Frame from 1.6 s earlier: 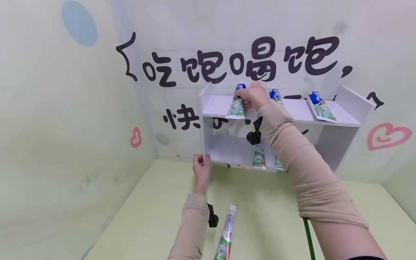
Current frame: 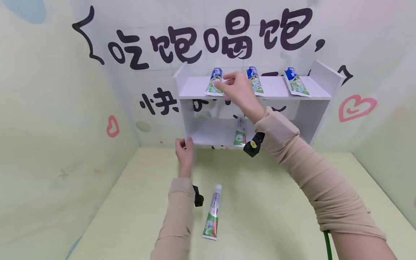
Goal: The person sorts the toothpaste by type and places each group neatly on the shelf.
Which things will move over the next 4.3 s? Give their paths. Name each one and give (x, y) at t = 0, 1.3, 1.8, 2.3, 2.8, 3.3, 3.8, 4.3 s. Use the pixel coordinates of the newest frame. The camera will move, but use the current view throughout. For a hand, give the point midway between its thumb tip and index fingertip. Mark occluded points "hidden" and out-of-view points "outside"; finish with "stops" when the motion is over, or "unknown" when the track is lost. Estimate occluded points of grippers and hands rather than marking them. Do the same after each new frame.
right hand: (213, 81) (214, 129) (211, 150) (208, 163) (208, 171) (207, 189) (208, 199) (206, 201)

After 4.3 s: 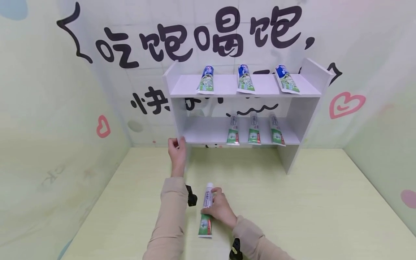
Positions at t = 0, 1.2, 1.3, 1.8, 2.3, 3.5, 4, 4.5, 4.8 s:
silver and green toothpaste tube: (207, 212) (209, 207) (210, 204) (212, 184) (210, 169) (204, 133) stops
right hand: (200, 201) (203, 200) (204, 197) (205, 178) (204, 162) (198, 129) stops

